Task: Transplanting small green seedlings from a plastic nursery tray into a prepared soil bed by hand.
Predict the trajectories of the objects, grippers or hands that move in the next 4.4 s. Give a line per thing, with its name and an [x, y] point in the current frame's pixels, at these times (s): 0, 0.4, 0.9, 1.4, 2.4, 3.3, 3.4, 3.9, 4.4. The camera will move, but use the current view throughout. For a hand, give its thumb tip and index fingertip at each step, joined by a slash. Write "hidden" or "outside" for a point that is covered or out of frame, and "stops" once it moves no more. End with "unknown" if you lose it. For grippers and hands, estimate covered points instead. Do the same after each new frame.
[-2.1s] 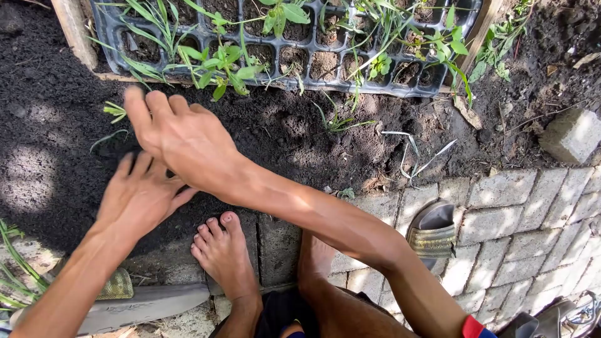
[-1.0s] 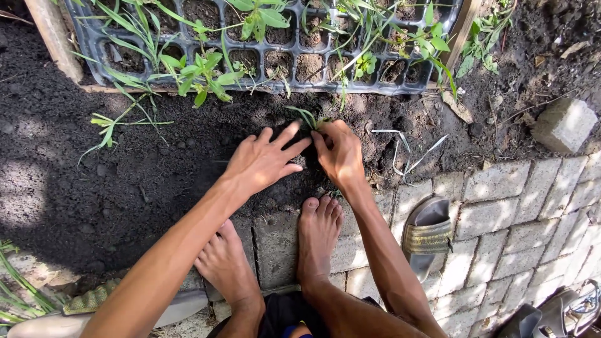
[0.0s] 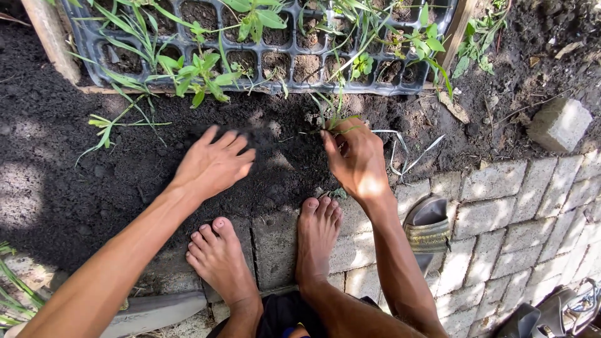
seedling with short forked pale-green leaves: [106, 127] [106, 127] [106, 127] [106, 127] [106, 127] [106, 127] [106, 127] [153, 122] [255, 121]
tufted grass-like green seedling: [333, 115] [176, 138] [271, 130] [303, 123] [316, 127] [309, 128] stops
left hand: [249, 163]/[248, 154] [179, 194]/[170, 183] [174, 203]/[156, 170] [155, 187]/[140, 161] [304, 163]/[298, 116] [159, 202]/[73, 187] [155, 193]/[74, 178] [126, 183]/[103, 168] [168, 189]/[155, 172]
right hand: [322, 134]/[319, 130] [230, 151]/[219, 141] [292, 147]/[290, 147] [308, 141]/[310, 141] [317, 138]/[317, 130] [164, 145]/[163, 122] [150, 145]/[143, 120] [195, 131]/[184, 116] [257, 142]/[255, 135]

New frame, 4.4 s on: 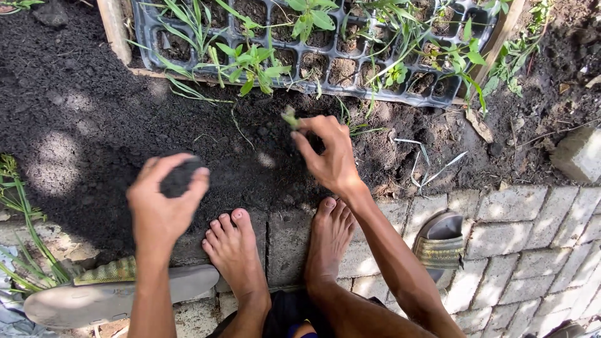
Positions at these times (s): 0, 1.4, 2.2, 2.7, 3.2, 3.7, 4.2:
seedling with short forked pale-green leaves: [291, 118] [319, 139] stops
thin seedling with narrow blue-green leaves: [214, 100] [214, 100] [223, 107] [223, 119] [227, 127] [235, 130] [251, 135]
left hand: [205, 175]/[195, 157] [222, 185]/[166, 153] [195, 139]/[164, 118] [241, 148]/[225, 131] [246, 148]/[248, 147] [250, 149]/[253, 145] [226, 162]/[190, 127]
right hand: [293, 138]/[292, 131] [296, 143]/[300, 117] [250, 135]/[247, 122] [255, 149]/[249, 139] [261, 151]/[258, 138] [258, 147]/[259, 133] [274, 148]/[268, 139]

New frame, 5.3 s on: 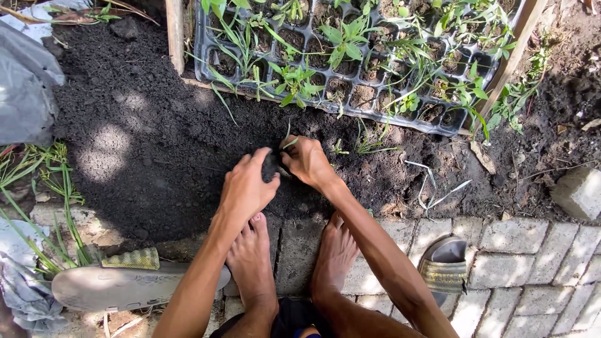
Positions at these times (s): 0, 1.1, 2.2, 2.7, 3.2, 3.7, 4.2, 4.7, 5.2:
thin seedling with narrow blue-green leaves: [289, 142] [291, 150] hidden [303, 152] stops
slender long-bladed green seedling: [224, 102] [224, 102] [224, 102] [206, 92] [199, 108] [246, 137] [243, 148] [246, 148] [256, 141]
left hand: [276, 178]/[269, 152] [286, 171]/[288, 130] [227, 167]/[155, 142] [231, 134]/[202, 111] [228, 148]/[209, 129] [227, 139]/[210, 134] [236, 152]/[219, 140] [243, 176]/[232, 158] [254, 184]/[249, 159]
right hand: [281, 158]/[281, 151] [290, 164]/[288, 154] [239, 115]/[245, 87] [228, 107]/[223, 91] [218, 114]/[219, 112] [258, 156]/[256, 143] [260, 158]/[253, 147] [265, 161]/[254, 147] [270, 152]/[262, 138]

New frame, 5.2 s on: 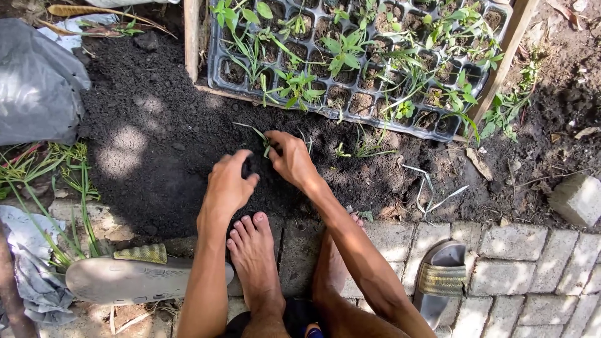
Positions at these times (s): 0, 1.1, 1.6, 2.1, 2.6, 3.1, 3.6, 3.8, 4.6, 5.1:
thin seedling with narrow blue-green leaves: [307, 144] [307, 144] [307, 144] [307, 144] [307, 144] [307, 144] [296, 142] [304, 139] [297, 142] [293, 146]
slender long-bladed green seedling: [259, 136] [259, 146] [257, 154] [250, 149] [284, 149] [284, 149] [284, 149] [281, 147] [276, 151] [274, 157]
left hand: [257, 179]/[252, 156] [256, 168]/[251, 144] [248, 177]/[235, 147] [265, 184]/[233, 136] [256, 181]/[239, 138] [273, 172]/[270, 136] [278, 158]/[278, 148] [275, 158]/[273, 148] [281, 157]/[273, 151] [269, 158]/[278, 156]
right hand: [273, 150]/[265, 136] [268, 161]/[265, 146] [268, 165]/[263, 156] [268, 162]/[261, 154] [306, 194]/[306, 180] [285, 168]/[297, 143] [295, 158]/[297, 148] [297, 157]/[299, 147] [295, 160]/[295, 150] [295, 160]/[293, 149]

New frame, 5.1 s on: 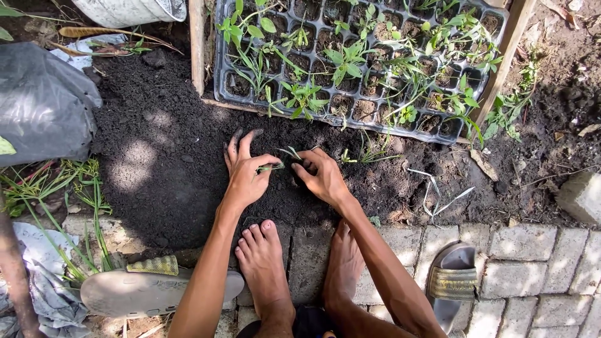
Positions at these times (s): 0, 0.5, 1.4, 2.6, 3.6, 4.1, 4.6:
thin seedling with narrow blue-green leaves: [293, 154] [296, 158] [288, 153] [230, 120] stops
slender long-bladed green seedling: [272, 166] [264, 179] hidden [301, 158] [329, 139] [265, 143] [265, 143]
left hand: [270, 167]/[279, 164] [267, 187]/[267, 167] [277, 181]/[272, 169] [297, 196]/[295, 183] [296, 184]/[297, 173] [214, 190]/[212, 181] [324, 189]/[329, 173]
right hand: [296, 168]/[294, 157] [301, 173]/[302, 157] [300, 162]/[297, 155] [299, 171]/[304, 165] [322, 160]/[321, 153] [274, 164]/[277, 146] [342, 159]/[343, 162]

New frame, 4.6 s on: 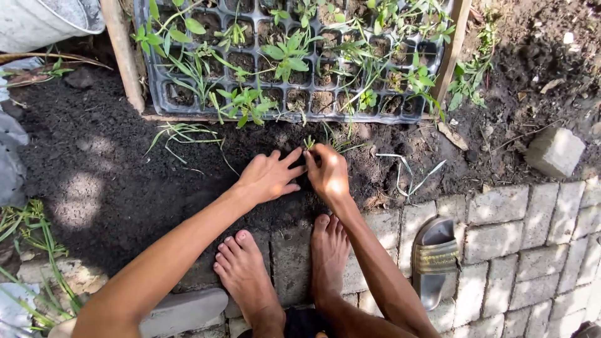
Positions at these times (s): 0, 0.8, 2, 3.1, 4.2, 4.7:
seedling with short forked pale-green leaves: [309, 145] [318, 141] [195, 153] stops
tufted grass-like green seedling: [340, 145] [340, 145] [334, 138] [304, 148] hidden hidden
left hand: [295, 185]/[297, 167] [279, 189]/[274, 171] [311, 182]/[308, 166] [276, 185]/[272, 178] [225, 203]/[209, 173] [195, 155]/[190, 139]
right hand: [306, 153]/[307, 156] [310, 154]/[313, 157] [329, 151]/[333, 151] [311, 168]/[314, 164] [243, 0]/[270, 1] outside/[231, 6]

